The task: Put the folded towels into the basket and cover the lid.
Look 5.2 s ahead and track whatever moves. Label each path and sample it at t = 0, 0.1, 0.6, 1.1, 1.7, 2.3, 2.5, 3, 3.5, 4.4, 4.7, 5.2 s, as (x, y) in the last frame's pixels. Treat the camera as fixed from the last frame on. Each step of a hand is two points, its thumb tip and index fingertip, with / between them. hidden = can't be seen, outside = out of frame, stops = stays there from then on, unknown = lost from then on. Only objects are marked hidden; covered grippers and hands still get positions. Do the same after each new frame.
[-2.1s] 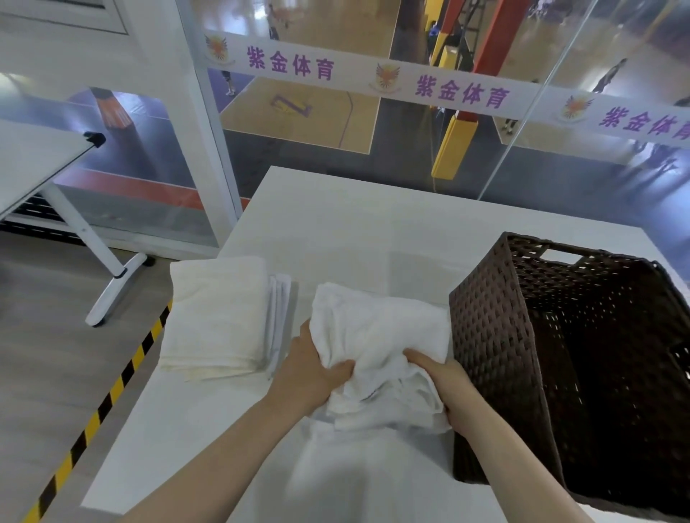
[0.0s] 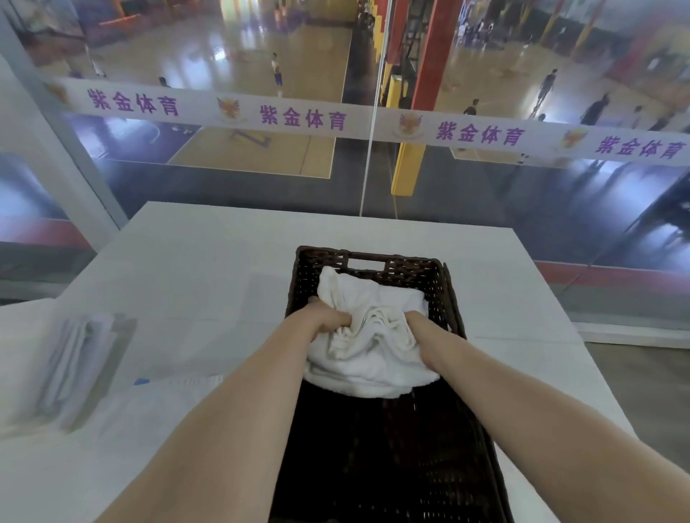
stack of folded white towels: (370, 332) (371, 329) (361, 336) (360, 334) (361, 336) (328, 347) stops
folded white towels with blue tag: (151, 421) (151, 421) (151, 421) (151, 421) (151, 421) (151, 421) (151, 421) (157, 425) (153, 434) (141, 392) (176, 321) (314, 283)
left hand: (357, 322)/(313, 303) (357, 321)/(315, 302) (340, 339)/(305, 312) (359, 336)/(356, 316) (332, 346)/(338, 322) (199, 375)/(204, 340) (138, 415)/(139, 381) (103, 457)/(74, 448) (111, 451)/(101, 457) (108, 421)/(107, 376) (140, 350)/(129, 304) (279, 308)/(258, 257)
right hand: (400, 320)/(401, 331) (392, 315)/(392, 329) (374, 324)/(402, 331) (370, 335)/(372, 317) (391, 350)/(380, 319) (221, 365)/(219, 333) (173, 417)/(192, 375) (199, 424)/(237, 398) (175, 450)/(192, 450) (148, 418)/(183, 391) (174, 362)/(208, 334) (326, 320)/(352, 288)

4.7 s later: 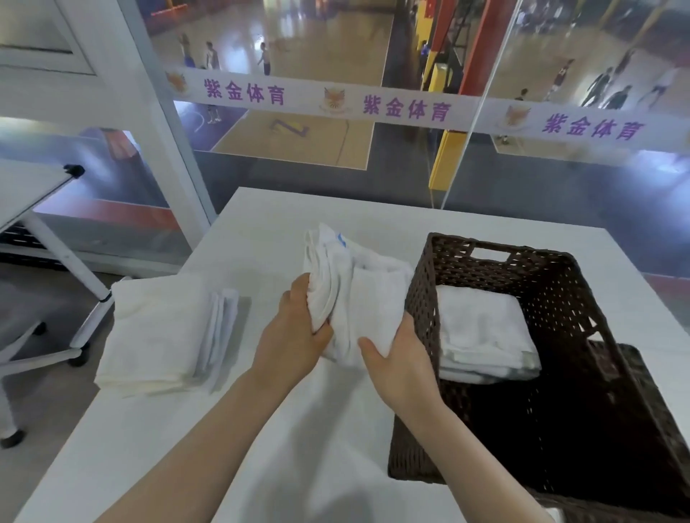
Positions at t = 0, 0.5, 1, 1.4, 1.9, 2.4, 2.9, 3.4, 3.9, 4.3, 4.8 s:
folded white towels with blue tag: (358, 297) (489, 270) (509, 299) (501, 306) (489, 315) (494, 315) (512, 312) stops
cream-topped stack of folded towels: (162, 332) (162, 332) (162, 332) (162, 332) (162, 332) (162, 332) (162, 332) (162, 332) (190, 331) (203, 335) (266, 339)
left hand: (332, 321)/(315, 277) (465, 291)/(445, 240) (504, 307)/(487, 270) (484, 312)/(498, 263) (473, 350)/(483, 300) (489, 347)/(493, 300) (462, 321)/(465, 283) (256, 334)/(253, 305) (174, 338)/(142, 322) (187, 347)/(157, 316) (239, 332)/(239, 313)
right hand: (365, 335)/(386, 311) (512, 306)/(532, 277) (536, 321)/(540, 305) (532, 315)/(552, 274) (520, 324)/(508, 299) (524, 330)/(519, 301) (483, 314)/(477, 281) (290, 331)/(285, 307) (219, 319)/(227, 292) (194, 304)/(204, 278) (272, 328)/(294, 310)

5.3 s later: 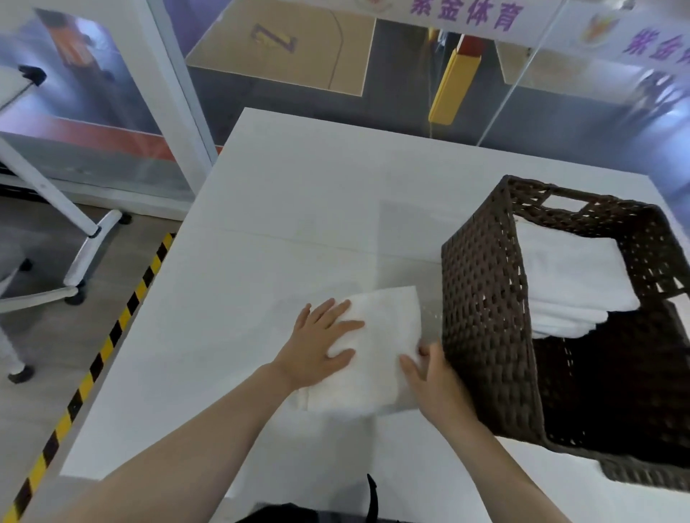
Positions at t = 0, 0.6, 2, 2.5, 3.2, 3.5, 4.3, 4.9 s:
cream-topped stack of folded towels: (363, 349) (365, 358) (352, 380) (375, 284) (655, 289) outside (581, 375) (579, 373)
left hand: (353, 350)/(361, 322) (340, 364)/(314, 356) (338, 389)/(332, 381) (354, 314)/(334, 312) (602, 307)/(585, 265) (670, 356)/(619, 293) (597, 391)/(527, 348) (548, 376)/(564, 328)
right hand: (399, 355)/(417, 357) (397, 376)/(417, 359) (386, 401)/(377, 400) (406, 310)/(423, 293) outside outside (615, 391)/(594, 399) (616, 386)/(588, 344)

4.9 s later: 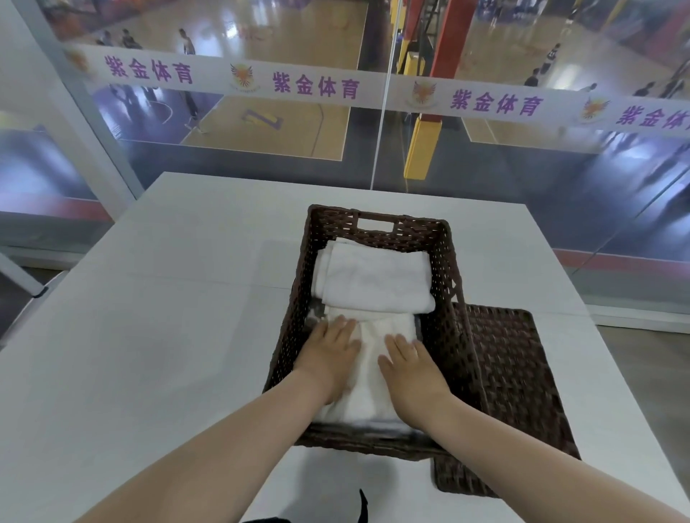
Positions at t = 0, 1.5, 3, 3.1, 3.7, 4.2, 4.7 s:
brown woven basket lid: (512, 388) (512, 388) (501, 358) (492, 348) (485, 351) (421, 330) (369, 325)
left hand: (342, 375)/(360, 329) (498, 416)/(478, 342) (484, 394)/(479, 352) (478, 371)/(481, 349) (482, 329)/(469, 332) (339, 308)/(345, 321) (282, 308)/(300, 288)
right hand: (399, 379)/(381, 342) (512, 405)/(516, 387) (510, 382)/(495, 362) (493, 379)/(477, 355) (488, 379)/(482, 349) (515, 372)/(528, 363) (463, 363)/(473, 350)

